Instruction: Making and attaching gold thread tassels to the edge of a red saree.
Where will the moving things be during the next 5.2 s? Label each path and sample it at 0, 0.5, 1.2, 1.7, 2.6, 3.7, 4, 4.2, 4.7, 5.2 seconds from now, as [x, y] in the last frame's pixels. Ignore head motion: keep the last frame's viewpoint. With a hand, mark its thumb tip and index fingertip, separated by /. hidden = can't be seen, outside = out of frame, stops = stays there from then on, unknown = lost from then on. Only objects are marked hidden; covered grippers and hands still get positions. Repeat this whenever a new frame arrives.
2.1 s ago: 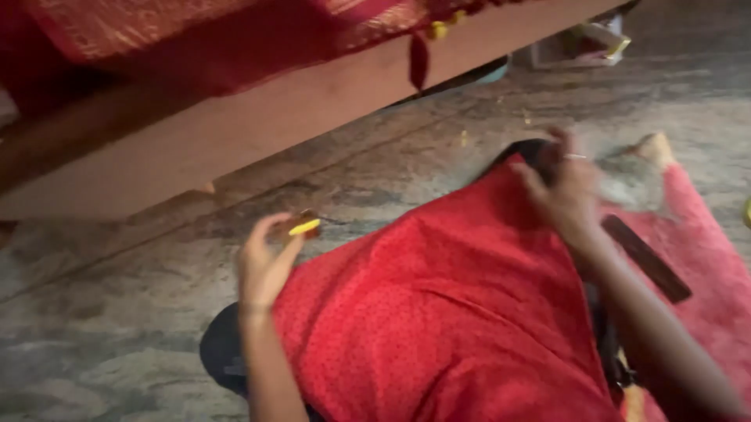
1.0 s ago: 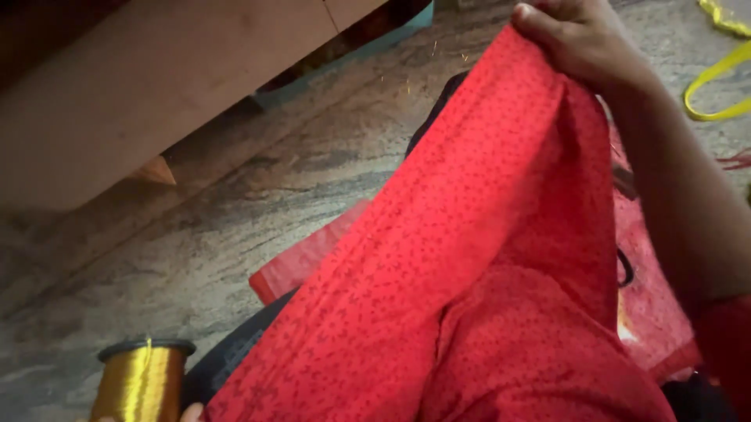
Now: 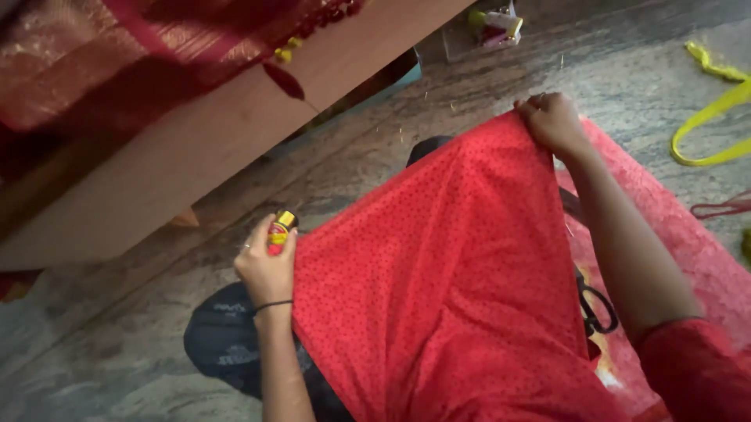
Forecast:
gold thread spool: [282, 230] [291, 224] [394, 207] [408, 217] [485, 99] [349, 260] [463, 51] [503, 77] [512, 66] [553, 87]
looped gold thread strands: hidden hidden hidden hidden [409, 187] [438, 191] [393, 211] [393, 199] [409, 200] [399, 206]
left hand: [291, 230]/[270, 215] [302, 230]/[277, 209] [380, 224]/[367, 194] [378, 214]/[378, 210] [388, 209]/[390, 206] [373, 284]/[382, 289] [332, 271]/[344, 277] [319, 260]/[329, 261] [334, 258]/[343, 259] [337, 254]/[345, 256]
right hand: [517, 102]/[522, 111] [506, 124]/[511, 115] [418, 226]/[405, 184] [428, 226]/[406, 195] [468, 117]/[468, 81] [347, 284]/[321, 255] [451, 53]/[455, 36] [484, 91]/[492, 67] [502, 77]/[506, 55] [539, 97]/[543, 76]

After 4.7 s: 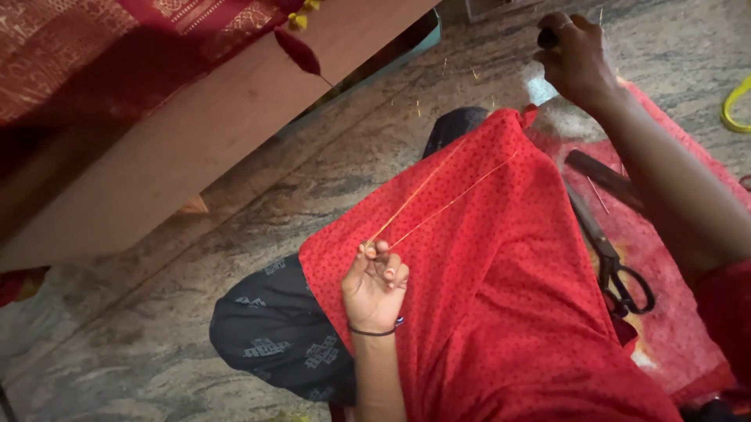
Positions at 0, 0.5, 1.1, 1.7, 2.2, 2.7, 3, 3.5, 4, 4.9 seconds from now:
gold thread spool: [549, 41] [594, 64] [520, 216] [479, 26] [534, 117] [427, 69] [548, 77] [524, 66] [506, 66] [483, 202]
looped gold thread strands: [437, 191] [425, 198] [440, 191] [445, 206] [430, 195] [446, 212] [433, 203] [438, 195] [414, 201] [417, 193]
left hand: [357, 252]/[367, 254] [360, 248]/[370, 250] [365, 244]/[370, 241] [382, 267]/[392, 272] [353, 253]/[360, 252] [381, 276]/[388, 275] [358, 261]/[368, 263] [358, 259]/[366, 259] [336, 253]/[344, 252] [344, 250]/[352, 249]
right hand: [537, 54]/[543, 29] [577, 75]/[583, 51] [496, 240]/[508, 234] [465, 40]/[461, 12] [520, 143]/[502, 118] [416, 86]/[405, 54] [534, 77]/[534, 58] [510, 83]/[509, 58] [507, 78]/[494, 60] [488, 225]/[460, 222]

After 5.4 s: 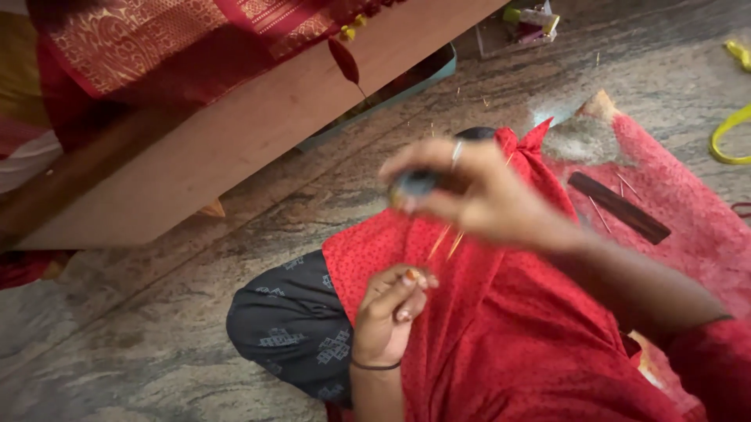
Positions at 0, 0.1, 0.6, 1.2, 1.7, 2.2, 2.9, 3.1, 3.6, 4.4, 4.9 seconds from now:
gold thread spool: [412, 191] [440, 160] [541, 136] [547, 155] [547, 156] [604, 134] [572, 110] [561, 114] [537, 123] [550, 141] [539, 111]
looped gold thread strands: [446, 244] [457, 218] [461, 222] [455, 224] [464, 221] [461, 214] [448, 215] [452, 216] [456, 211] [453, 209] [461, 209]
left hand: [407, 279]/[417, 280] [400, 276]/[410, 281] [402, 271]/[415, 275] [397, 267]/[408, 271] [404, 272]/[414, 277] [385, 275]/[394, 278] [383, 262]/[389, 264] [385, 264]/[391, 270] [387, 262]/[395, 269] [379, 263]/[387, 266] [386, 259]/[394, 265]
right hand: [408, 207]/[388, 178] [437, 166]/[419, 139] [530, 143]/[519, 136] [526, 166]/[525, 164] [532, 140]/[530, 138] [570, 135]/[563, 129] [548, 117]/[543, 103] [538, 138]/[529, 128] [527, 123]/[517, 114] [525, 134]/[520, 134] [514, 101]/[511, 94]

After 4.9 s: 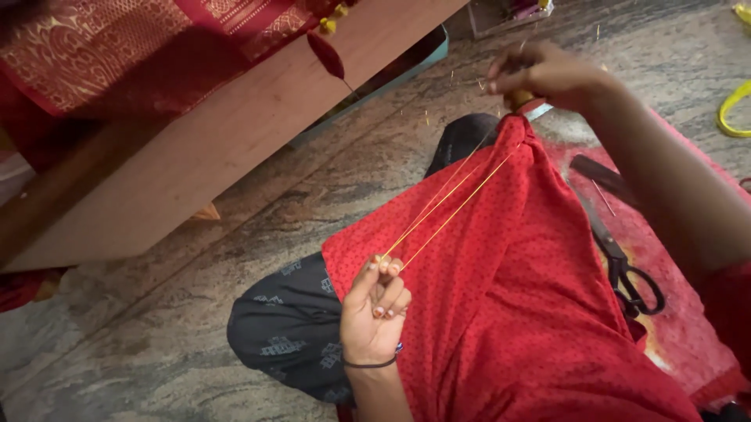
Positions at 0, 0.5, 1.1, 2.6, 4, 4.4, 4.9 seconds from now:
gold thread spool: [523, 97] [537, 108] [567, 135] [467, 293] stops
looped gold thread strands: [446, 206] [441, 205] [442, 206] [450, 221] [453, 220] [447, 221] [438, 218]
left hand: [373, 263]/[381, 268] [366, 265]/[373, 266] [367, 264]/[374, 266] [385, 285]/[395, 287] [387, 286]/[395, 288] [375, 288]/[382, 293] [369, 279]/[378, 282]
right hand: [497, 88]/[494, 80] [516, 111]/[512, 113] [546, 131]/[544, 110] [506, 264]/[492, 256] [487, 112]/[487, 115] [507, 135]/[497, 141] [512, 131]/[500, 121]

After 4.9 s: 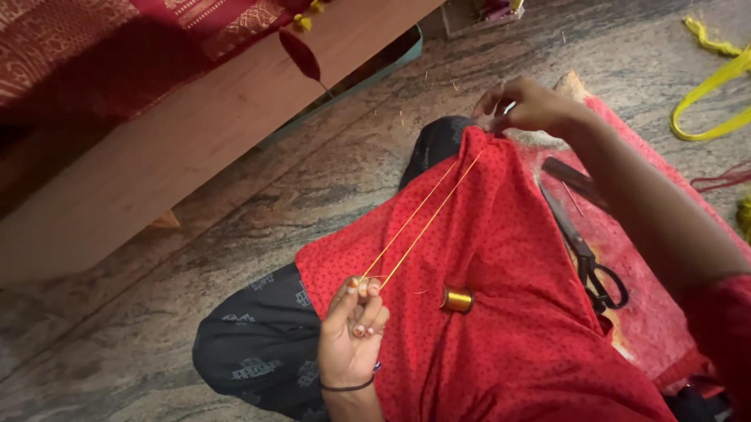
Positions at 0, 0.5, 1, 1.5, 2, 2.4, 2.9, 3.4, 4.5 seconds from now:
gold thread spool: [456, 301] [456, 301] [456, 301] [456, 301] [456, 301] [456, 301] [456, 301] [456, 301] [467, 281]
right hand: [490, 133]/[478, 123] [489, 133]/[483, 130] [490, 133]/[484, 131] [472, 116]/[473, 118] [476, 116]/[471, 118] [484, 129]/[467, 128] [483, 118]/[477, 119] [486, 111]/[479, 112] [481, 288]/[461, 264]

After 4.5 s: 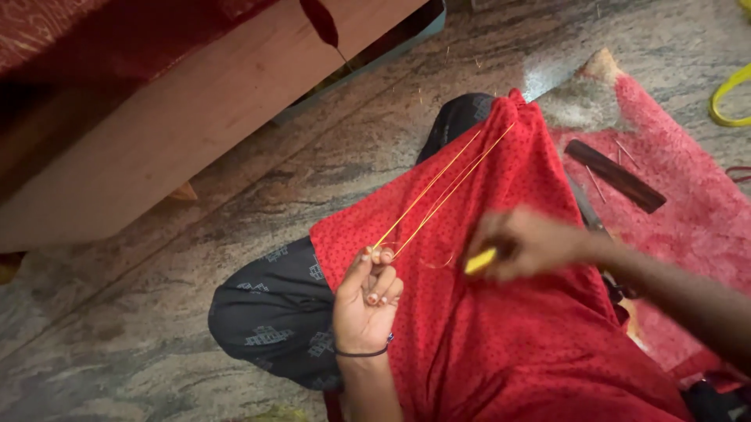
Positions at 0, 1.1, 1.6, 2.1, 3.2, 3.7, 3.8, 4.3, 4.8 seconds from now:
gold thread spool: [481, 260] [538, 88] [640, 92] [341, 381] [375, 350] [542, 68] [576, 70] [534, 7] [561, 49]
looped gold thread strands: [440, 190] [434, 195] [439, 190] [453, 194] [458, 189] [443, 192] [442, 193] [439, 194] [436, 187]
left hand: [362, 256]/[371, 257] [360, 255]/[364, 254] [360, 247]/[366, 247] [381, 250]/[396, 253] [383, 241]/[394, 247] [369, 256]/[379, 260] [365, 254]/[375, 257] [367, 247]/[377, 249] [354, 246]/[361, 247]
right hand: [493, 271]/[474, 246] [534, 85]/[527, 88] [617, 101]/[634, 73] [376, 376]/[324, 369] [390, 343]/[339, 346] [531, 70]/[527, 51] [551, 76]/[553, 51] [508, 27]/[500, 7] [537, 65]/[541, 35]

